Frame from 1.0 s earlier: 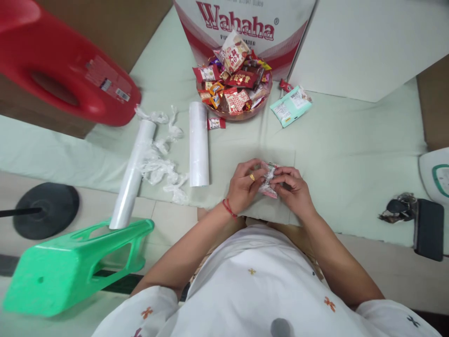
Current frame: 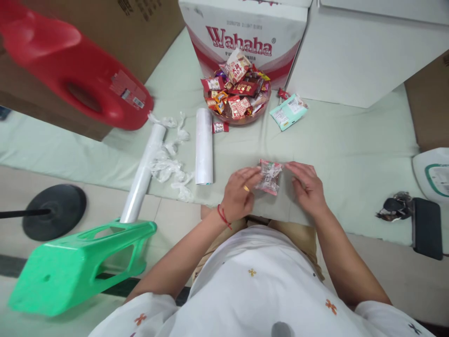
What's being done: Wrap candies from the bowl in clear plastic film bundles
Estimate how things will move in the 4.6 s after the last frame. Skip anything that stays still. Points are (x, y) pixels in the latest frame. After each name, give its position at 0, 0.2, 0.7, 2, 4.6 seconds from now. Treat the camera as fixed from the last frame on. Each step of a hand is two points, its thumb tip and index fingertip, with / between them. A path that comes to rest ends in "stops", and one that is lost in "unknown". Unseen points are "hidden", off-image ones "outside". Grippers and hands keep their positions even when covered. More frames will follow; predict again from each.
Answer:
film-wrapped candy bundle: (269, 177) (269, 178) (271, 177) (279, 186) (402, 95)
left hand: (254, 190)/(266, 174) (268, 193)/(276, 174) (268, 191)/(277, 176) (262, 177)/(265, 176) (189, 186)/(182, 179)
right hand: (294, 178)/(284, 166) (280, 180)/(269, 172) (296, 181)/(288, 177) (283, 191)/(278, 185) (303, 186)/(297, 183)

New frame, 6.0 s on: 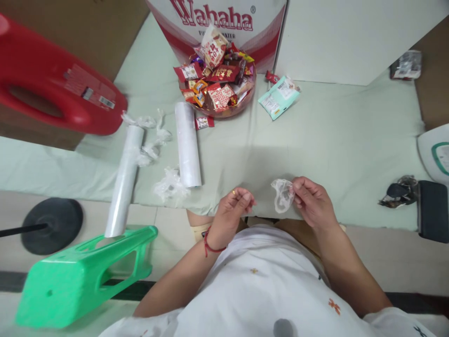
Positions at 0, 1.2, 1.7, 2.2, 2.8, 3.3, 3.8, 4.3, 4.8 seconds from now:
clear plastic film sheet: (283, 195) (277, 192) (273, 188) (273, 186) (284, 183) (285, 164) (279, 171) (273, 170) (294, 173)
left hand: (251, 193)/(252, 200) (265, 188)/(261, 196) (265, 185)/(262, 197) (256, 174)/(265, 182) (290, 180)/(289, 198) (274, 165)/(274, 175) (255, 149)/(257, 162) (256, 148)/(260, 160) (259, 150)/(261, 168)
right hand: (294, 184)/(294, 192) (328, 183)/(305, 184) (271, 185)/(269, 187) (289, 174)/(290, 179) (298, 169)/(297, 173) (290, 169)/(284, 170) (308, 163)/(302, 171) (294, 165)/(290, 160) (320, 152)/(318, 158)

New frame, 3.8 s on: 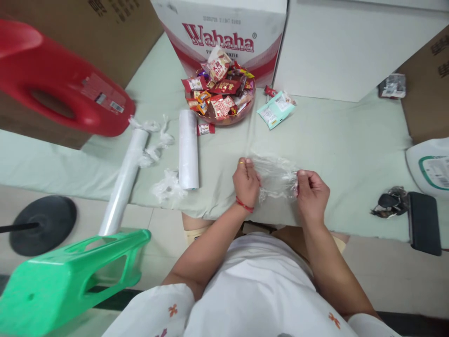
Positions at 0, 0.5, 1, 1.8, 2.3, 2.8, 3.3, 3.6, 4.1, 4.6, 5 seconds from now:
clear plastic film sheet: (275, 178) (271, 177) (290, 180) (281, 172) (273, 169) (267, 173) (268, 178) (269, 176) (276, 181) (282, 183) (278, 174)
left hand: (252, 155)/(253, 168) (253, 154)/(256, 165) (255, 156)/(258, 173) (261, 166)/(261, 180) (252, 162)/(253, 177) (246, 164)/(247, 180) (247, 178)/(234, 194) (252, 177)/(250, 186) (274, 177)/(268, 156) (278, 182)/(267, 155) (278, 181)/(267, 154)
right hand: (301, 170)/(296, 177) (288, 172)/(285, 167) (312, 161)/(311, 166) (306, 152)/(301, 165) (293, 164)/(294, 168) (280, 170)/(282, 178) (289, 173)/(292, 179) (278, 180)/(285, 186) (294, 187)/(298, 192) (292, 160)/(294, 167) (295, 140)/(294, 144)

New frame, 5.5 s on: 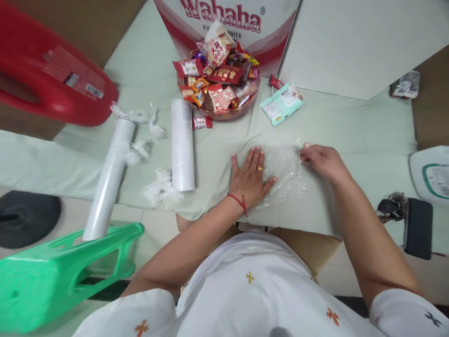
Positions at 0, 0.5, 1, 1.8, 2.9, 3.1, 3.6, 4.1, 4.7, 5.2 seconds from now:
clear plastic film sheet: (281, 174) (282, 176) (284, 178) (291, 174) (282, 182) (282, 182) (285, 181) (282, 182) (280, 182) (291, 170)
left hand: (275, 176)/(265, 152) (275, 175)/(264, 151) (268, 173)/(259, 149) (268, 159)/(257, 163) (251, 163)/(249, 161) (262, 159)/(256, 172) (272, 164)/(259, 161) (273, 168)/(259, 173) (264, 172)/(253, 185) (258, 174)/(258, 178)
right hand: (302, 144)/(305, 155) (298, 166)/(306, 171) (324, 168)/(322, 178) (266, 208)/(269, 198) (275, 149)/(275, 139) (274, 149)/(275, 142) (275, 149)/(274, 146) (277, 148)/(275, 147) (269, 155)/(271, 148) (293, 133)/(291, 136)

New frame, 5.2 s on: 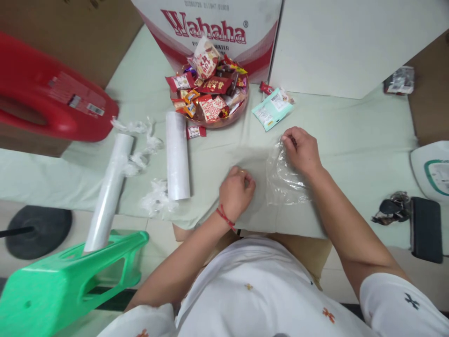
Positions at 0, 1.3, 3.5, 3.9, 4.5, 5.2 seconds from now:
red and brown candy packets: (215, 85) (215, 85) (181, 87) (226, 80) (266, 83) (281, 154)
left hand: (252, 180)/(252, 183) (279, 164)/(268, 145) (279, 169)/(270, 145) (279, 168)/(270, 145) (270, 160)/(271, 144) (262, 168)/(265, 141)
right hand: (284, 137)/(283, 140) (311, 142)/(310, 155) (200, 82)/(191, 81) (232, 72)/(230, 64) (269, 90)/(273, 96) (284, 159)/(281, 154)

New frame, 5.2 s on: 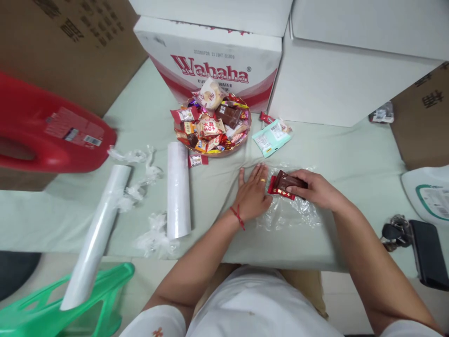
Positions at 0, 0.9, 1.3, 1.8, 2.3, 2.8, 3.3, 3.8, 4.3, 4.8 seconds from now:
clear plastic film sheet: (289, 201) (289, 201) (289, 201) (289, 201) (291, 193) (290, 197) (284, 193) (280, 194) (278, 196) (275, 196)
red and brown candy packets: (286, 185) (315, 181) (285, 193) (284, 189) (292, 199) (292, 199) (282, 195) (281, 198) (281, 200) (278, 200)
left hand: (266, 195)/(267, 167) (265, 190)/(268, 171) (265, 189)/(269, 172) (263, 186)/(269, 174) (256, 193)/(269, 187) (257, 209)/(259, 211) (258, 185)/(255, 188) (254, 191)/(249, 193) (252, 195)/(246, 198) (250, 194)/(244, 198)
right hand: (287, 187)/(284, 180) (321, 178)/(316, 177) (289, 190)/(292, 193) (290, 183)/(296, 182) (274, 225)/(269, 225) (311, 233)/(305, 231) (276, 200)/(278, 182) (285, 206)/(281, 188) (282, 206)/(278, 189) (271, 206)/(274, 184)

